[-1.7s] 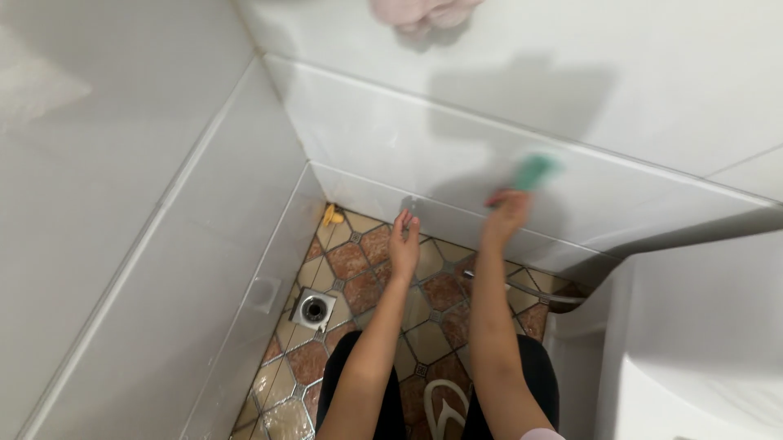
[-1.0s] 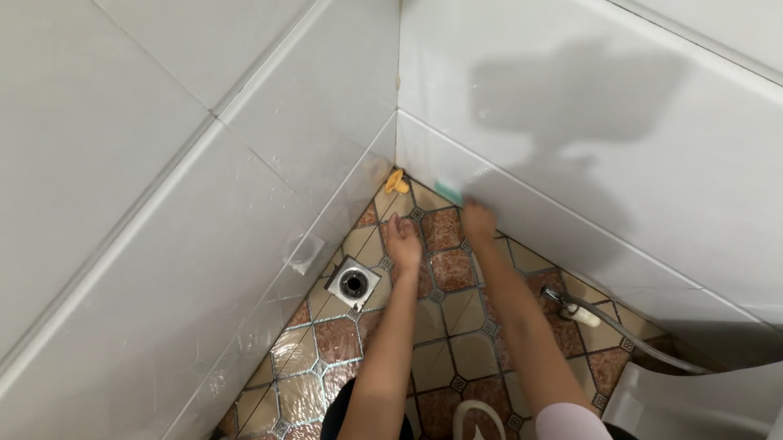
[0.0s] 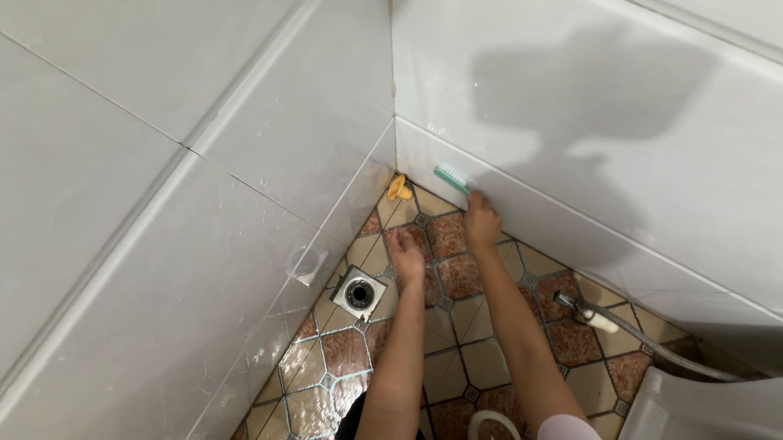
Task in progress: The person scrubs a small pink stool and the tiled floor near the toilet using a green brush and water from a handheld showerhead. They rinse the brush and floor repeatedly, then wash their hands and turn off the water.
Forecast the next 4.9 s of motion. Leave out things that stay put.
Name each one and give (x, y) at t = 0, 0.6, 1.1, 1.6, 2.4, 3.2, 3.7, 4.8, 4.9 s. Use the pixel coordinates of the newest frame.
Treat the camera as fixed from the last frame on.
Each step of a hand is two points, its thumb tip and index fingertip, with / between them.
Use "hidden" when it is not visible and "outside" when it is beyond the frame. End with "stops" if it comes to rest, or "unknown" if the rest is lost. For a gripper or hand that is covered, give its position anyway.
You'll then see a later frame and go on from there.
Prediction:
green scrub brush: (455, 182) (534, 222) (489, 209) (439, 179) (467, 376) outside outside outside outside
left hand: (405, 234)/(396, 227) (442, 236)/(436, 227) (432, 233)/(416, 222) (409, 231)/(391, 228) (394, 412)/(371, 388) outside outside outside outside
right hand: (469, 200)/(471, 199) (527, 245)/(530, 237) (499, 225)/(499, 225) (452, 183)/(456, 185) (475, 368)/(454, 386) outside outside outside outside

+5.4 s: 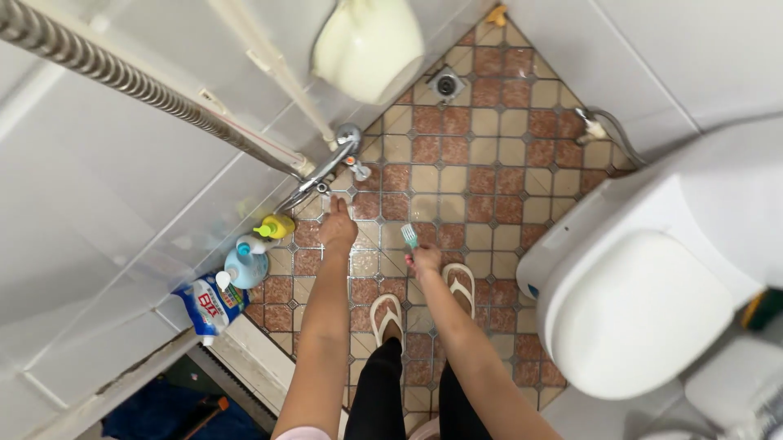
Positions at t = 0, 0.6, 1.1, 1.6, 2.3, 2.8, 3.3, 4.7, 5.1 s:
green scrub brush: (411, 240) (467, 297) (749, 401) outside outside outside outside hidden hidden
chrome handheld showerhead: (329, 166) (329, 166) (329, 166) (329, 166) (329, 166) (329, 166) (329, 166) (329, 166) (358, 123)
left hand: (347, 222)/(340, 199) (442, 285)/(429, 255) (640, 363)/(638, 315) outside outside outside outside (373, 195)/(363, 185) (367, 154)/(352, 142)
right hand: (415, 244)/(416, 241) (475, 296)/(472, 285) (727, 375)/(732, 370) outside outside outside outside (397, 161)/(396, 157) (373, 114)/(375, 116)

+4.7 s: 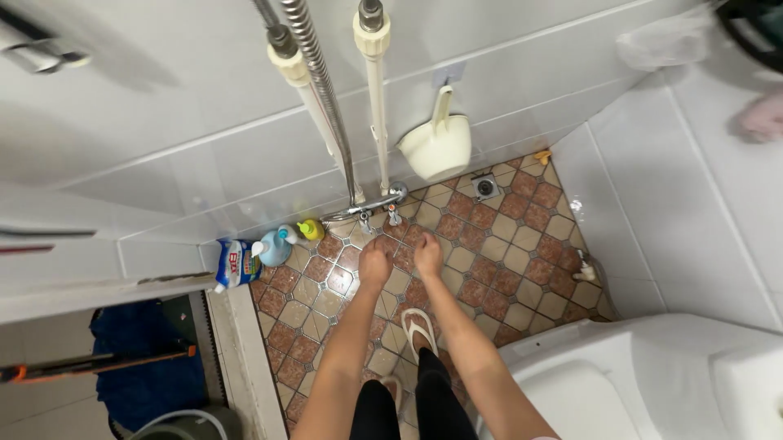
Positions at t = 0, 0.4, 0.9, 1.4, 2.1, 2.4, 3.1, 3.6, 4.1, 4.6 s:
chrome handheld showerhead: (378, 203) (403, 193) (408, 226) (413, 338) outside (349, 411) (427, 325) (331, 407) outside outside
left hand: (388, 253)/(384, 240) (398, 210)/(389, 194) (405, 252)/(394, 237) (401, 319)/(395, 311) (104, 370)/outside (7, 243)/(36, 276) (472, 314)/(435, 277) (396, 359)/(379, 354) (374, 410)/(366, 406) outside/(370, 439)
right hand: (423, 234)/(423, 229) (418, 181)/(419, 183) (399, 205)/(421, 199) (381, 282)/(394, 254) (265, 353)/(292, 278) (257, 279)/(287, 244) (354, 271)/(347, 220) (228, 399)/(215, 358) outside/(194, 424) outside

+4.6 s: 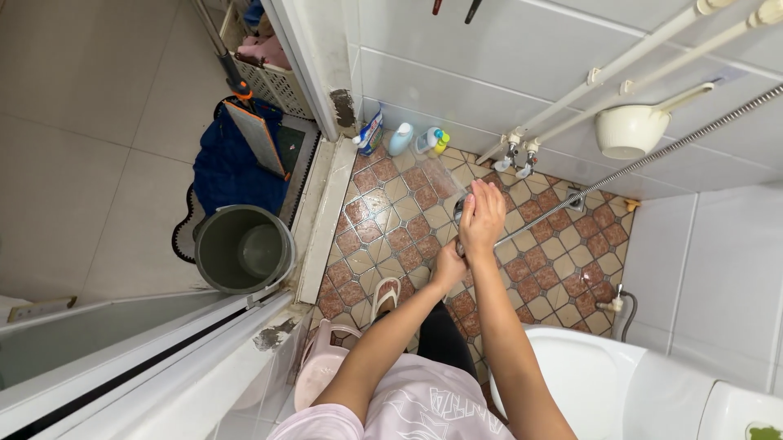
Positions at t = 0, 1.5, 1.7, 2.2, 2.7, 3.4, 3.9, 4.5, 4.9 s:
chrome handheld showerhead: (460, 222) (393, 234) (386, 230) (398, 194) (398, 157) (395, 163) (379, 203) (403, 200) (408, 200)
blue and white detergent pouch: (369, 132) (369, 132) (369, 132) (369, 132) (360, 145) (357, 146) (357, 144) (374, 139) (374, 139)
left hand: (476, 254)/(467, 236) (418, 255)/(414, 245) (413, 247)/(408, 235) (365, 194)/(361, 185) (360, 165)/(354, 162) (357, 172)/(357, 173) (355, 162)/(355, 163) (387, 169)/(373, 152) (402, 172)/(392, 154)
right hand: (470, 196)/(473, 184) (383, 230)/(386, 208) (379, 229)/(379, 205) (383, 188)/(382, 170) (389, 152)/(386, 133) (387, 158)/(385, 140) (375, 207)/(372, 188) (399, 202)/(398, 184) (404, 205)/(399, 187)

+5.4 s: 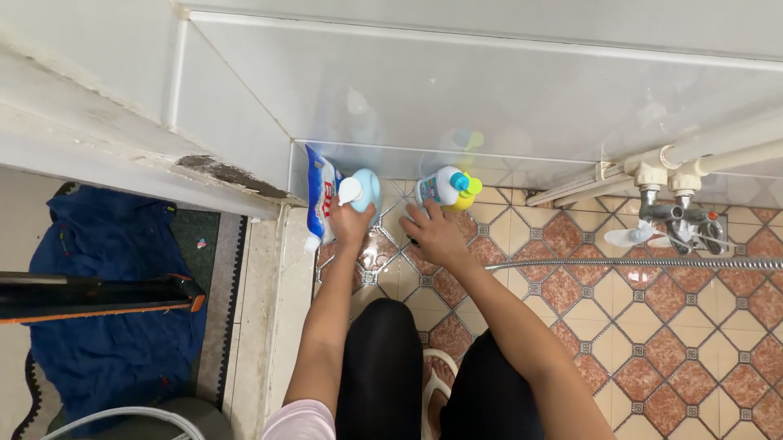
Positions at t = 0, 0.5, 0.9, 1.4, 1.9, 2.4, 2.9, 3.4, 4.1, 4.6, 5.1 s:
chrome handheld showerhead: (422, 241) (429, 242) (429, 235) (420, 239) (423, 251) (465, 227) (458, 227) (454, 236) (488, 254) (499, 370) outside
white bottle with teal pump: (439, 187) (439, 187) (410, 173) (388, 161) (379, 169) (386, 175) stops
yellow pump bottle: (466, 192) (466, 192) (466, 192) (466, 192) (466, 192) (440, 184) (425, 183) (413, 181) stops
left hand: (373, 205)/(353, 192) (393, 226)/(365, 209) (427, 190)/(402, 158) (395, 176)/(384, 147) (388, 181)/(357, 160) (450, 205)/(424, 178) (425, 196)/(410, 170) (415, 197)/(387, 174) (488, 294)/(488, 272) (522, 373)/(501, 332) outside/(597, 438)
right hand: (416, 245)/(405, 219) (421, 248)/(409, 221) (424, 245)/(418, 210) (415, 243)/(407, 219) (411, 259)/(404, 231) (452, 226)/(460, 204) (451, 230)/(454, 202) (446, 230)/(446, 211) (469, 249)/(472, 224) (472, 327)/(483, 290) outside/(613, 403)

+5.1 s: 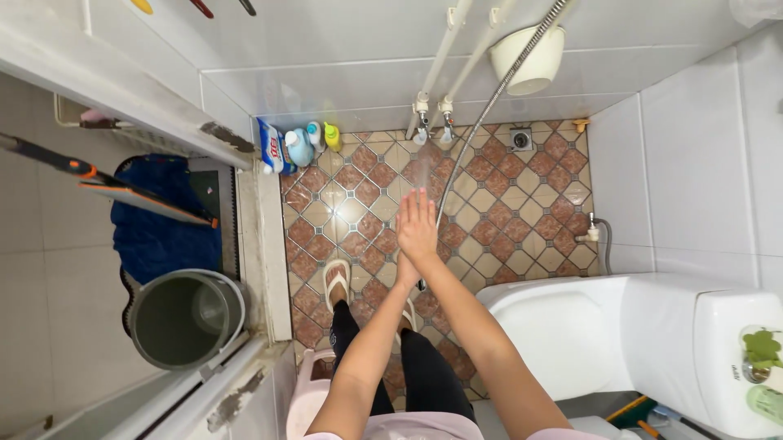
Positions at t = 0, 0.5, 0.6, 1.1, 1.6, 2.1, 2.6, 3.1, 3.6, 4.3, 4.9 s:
chrome handheld showerhead: (416, 242) (398, 250) (375, 245) (321, 262) (295, 268) (266, 293) (288, 275) (308, 251) (321, 252) (342, 289) (437, 321)
left hand: (431, 249)/(424, 231) (421, 255)/(412, 242) (408, 258)/(399, 249) (355, 257)/(344, 248) (329, 258)/(318, 252) (298, 280)/(279, 278) (318, 264)/(306, 258) (324, 245)/(322, 237) (346, 254)/(335, 248) (356, 290)/(345, 264) (431, 330)/(431, 320)
right hand: (397, 215)/(405, 195) (378, 227)/(380, 206) (357, 235)/(359, 214) (302, 265)/(293, 242) (277, 281)/(258, 265) (250, 309)/(230, 296) (271, 286)/(255, 273) (287, 255)/(280, 240) (290, 247)/(286, 230) (328, 270)/(331, 250) (444, 316)/(464, 304)

